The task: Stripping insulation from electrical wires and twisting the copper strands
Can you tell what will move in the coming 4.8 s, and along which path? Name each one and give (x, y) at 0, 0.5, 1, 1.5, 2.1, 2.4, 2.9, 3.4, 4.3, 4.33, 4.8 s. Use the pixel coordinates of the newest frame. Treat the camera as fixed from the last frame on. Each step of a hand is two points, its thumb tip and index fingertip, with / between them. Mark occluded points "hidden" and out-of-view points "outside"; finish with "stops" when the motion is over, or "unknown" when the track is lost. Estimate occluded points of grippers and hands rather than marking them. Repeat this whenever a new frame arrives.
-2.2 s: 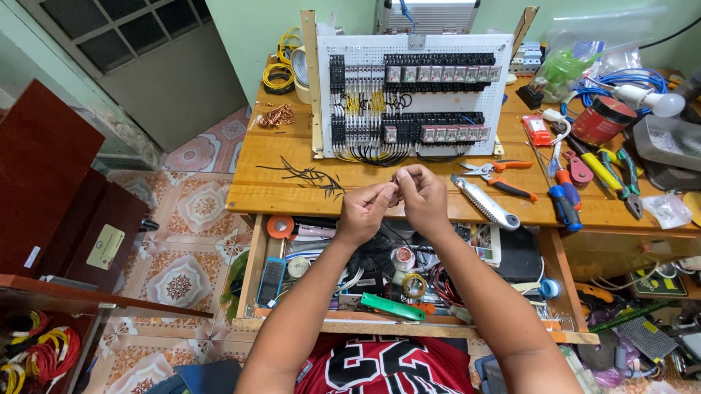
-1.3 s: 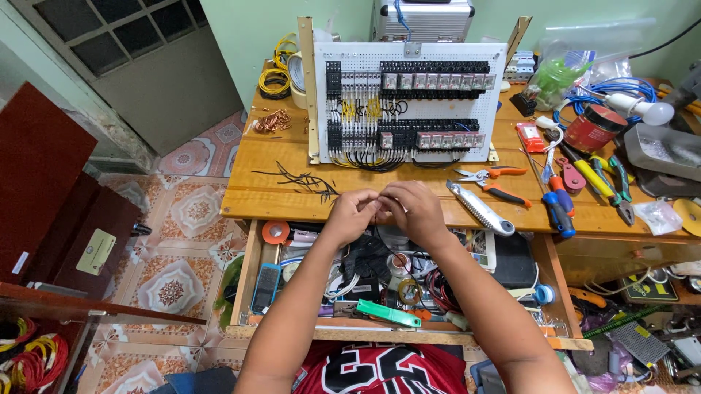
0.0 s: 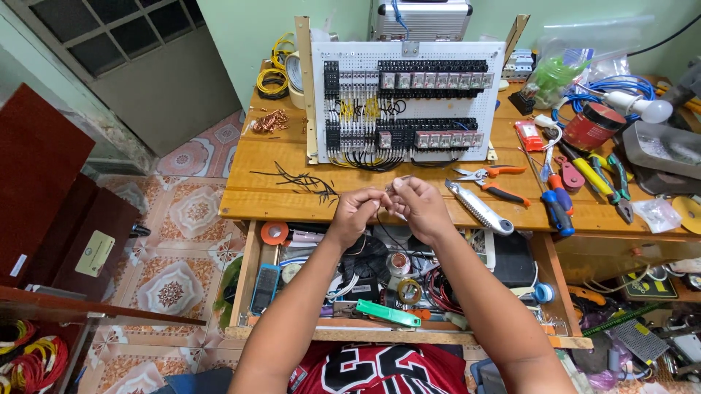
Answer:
thin black wire with copper core: (383, 208) (384, 205) (380, 208) (380, 205) (385, 198) (393, 199) (400, 202) (393, 199) (419, 201) (419, 201) (456, 242)
left hand: (381, 203)/(393, 203) (391, 204)/(391, 210) (387, 196)/(392, 207) (378, 204)/(388, 204) (382, 199)/(395, 194) (390, 204)/(399, 197) (400, 212)/(407, 209) (391, 208)/(397, 206) (409, 224)/(419, 221) (409, 224)/(419, 221) (435, 272)/(446, 272)
right hand: (394, 183)/(391, 190) (386, 194)/(385, 192) (386, 198)/(382, 196) (382, 202)/(380, 199) (387, 193)/(386, 192) (402, 186)/(395, 199) (413, 180)/(407, 184) (396, 189)/(392, 186) (441, 139)/(437, 149) (443, 136)/(438, 147) (509, 83)/(499, 96)

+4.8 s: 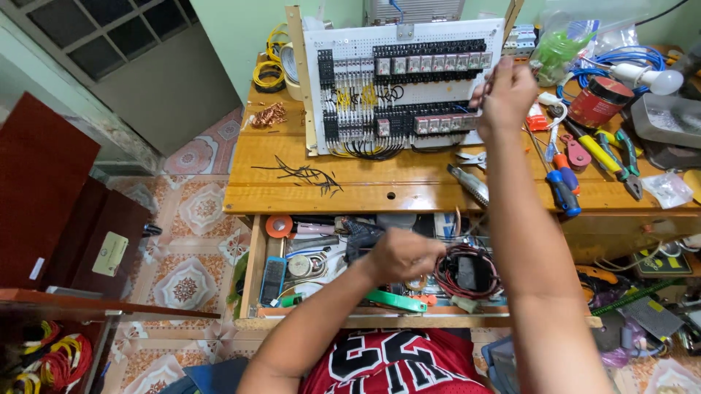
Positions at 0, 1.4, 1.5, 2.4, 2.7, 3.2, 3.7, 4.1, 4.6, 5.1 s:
thin black wire with copper core: (456, 224) (351, 151) (366, 159) (399, 173) (404, 180) (387, 177) (393, 180) (393, 182) stops
left hand: (436, 255)/(447, 254) (318, 158)/(331, 156) (317, 155)/(329, 153) (383, 180)/(388, 174) (397, 190)/(404, 186) (387, 184)/(391, 177) (391, 192)/(394, 185) stops
right hand: (507, 58)/(497, 71) (398, 167)/(388, 173) (401, 170)/(397, 185) (418, 167)/(420, 180) (411, 160)/(406, 159) (392, 184)/(385, 176) (398, 183)/(394, 179) (397, 184)/(395, 181) (400, 184)/(404, 182) (399, 176)/(394, 178)

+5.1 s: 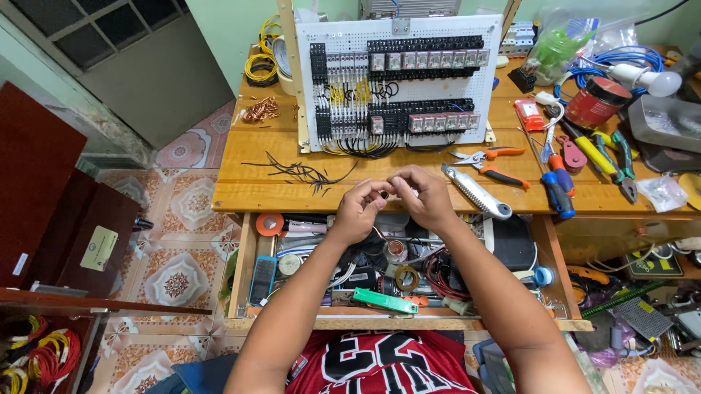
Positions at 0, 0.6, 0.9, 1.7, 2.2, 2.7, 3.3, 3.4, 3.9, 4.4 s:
right hand: (395, 178)/(391, 180) (396, 186)/(389, 183) (393, 185)/(389, 191) (393, 180)/(385, 185) (384, 194)/(378, 189) (386, 194)/(381, 190) (388, 188)/(385, 193) (390, 186)/(384, 194) (396, 179)/(391, 180) (391, 186)/(390, 195)

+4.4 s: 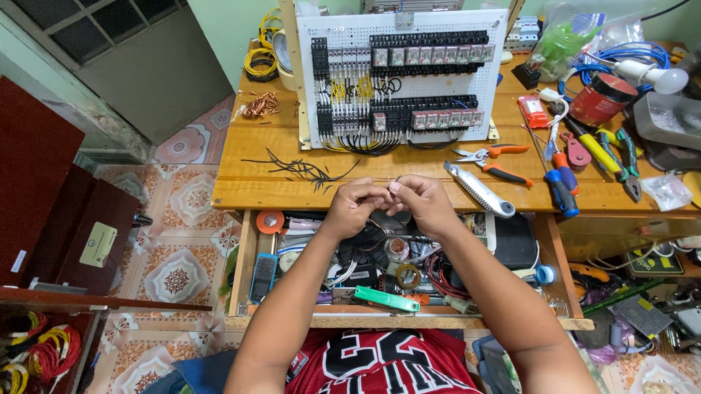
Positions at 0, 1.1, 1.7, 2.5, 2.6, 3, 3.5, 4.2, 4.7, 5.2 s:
thin black wire with copper core: (389, 194) (384, 218) (379, 185) (379, 182) (373, 181) (365, 190) (361, 192) (366, 181) (377, 197) (378, 172)
left hand: (387, 197)/(392, 198) (391, 217)/(398, 218) (370, 194)/(377, 194) (369, 178)/(370, 176) (367, 177)/(368, 175) (367, 175)/(360, 173) (360, 176)/(364, 178) (360, 171)/(363, 172) (362, 180)/(357, 189) (367, 178)/(370, 173)
right hand: (391, 184)/(390, 193) (337, 178)/(342, 171) (391, 184)/(394, 188) (389, 188)/(387, 183) (380, 191)/(377, 192) (368, 189)/(367, 170) (363, 185)/(367, 184) (354, 153)/(357, 147) (318, 161)/(314, 155) (384, 185)/(382, 175)

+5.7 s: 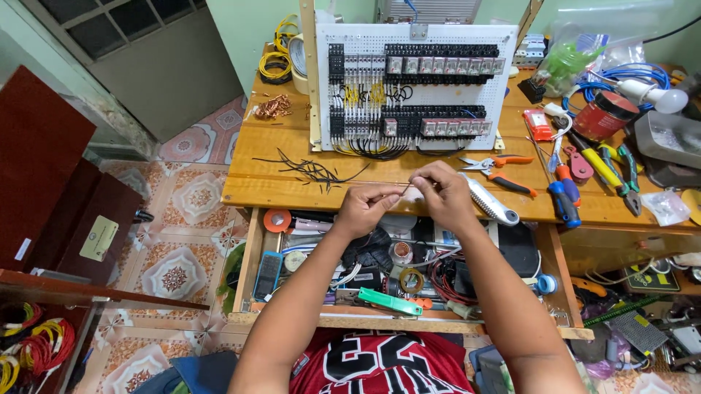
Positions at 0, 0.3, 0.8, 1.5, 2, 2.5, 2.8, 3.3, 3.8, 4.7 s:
thin black wire with copper core: (406, 188) (399, 187) (398, 189) (405, 195) (401, 195) (394, 197) (392, 200) (393, 199) (401, 191) (386, 204)
left hand: (400, 194)/(407, 189) (397, 190)/(404, 185) (397, 192)/(404, 187) (406, 200)/(414, 193) (401, 198)/(411, 191) (401, 207)/(398, 195) (397, 204)/(399, 199) (388, 197)/(398, 193) (398, 194)/(408, 186) (397, 204)/(378, 219)
right hand: (414, 178)/(411, 177) (401, 182)/(402, 179) (401, 189)/(397, 184) (414, 179)/(404, 186) (403, 191)/(401, 182) (395, 199)/(393, 196) (397, 197)/(394, 194) (398, 197)/(397, 193) (404, 188)/(405, 190) (342, 179)/(346, 177)

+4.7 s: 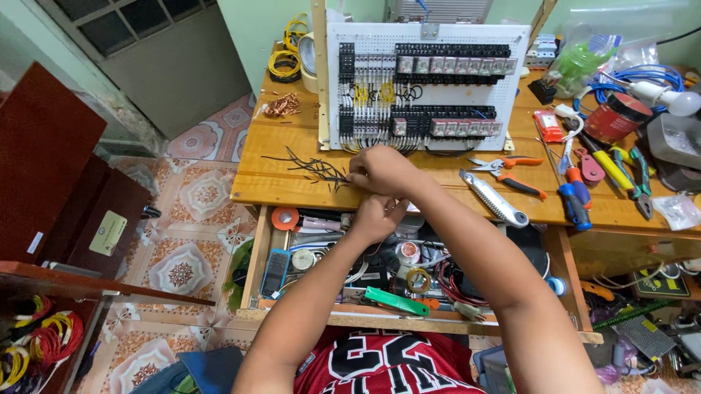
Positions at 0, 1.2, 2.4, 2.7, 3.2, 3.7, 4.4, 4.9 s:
thin black wire with copper core: (394, 204) (403, 197) (401, 190) (400, 207) (400, 203) (408, 184) (415, 189) (409, 194)
left hand: (406, 203)/(386, 218) (404, 197)/(398, 186) (393, 180)/(396, 173) (395, 189)/(395, 197) (391, 186)/(396, 185) (401, 185)/(401, 185) (408, 199)/(415, 195) (407, 195)/(412, 188)
right hand: (351, 178)/(355, 176) (409, 206)/(403, 190) (416, 179)/(419, 170) (355, 163)/(353, 158) (372, 157)/(373, 146) (419, 188)/(416, 184) (421, 184)/(421, 178) (408, 197)/(410, 186)

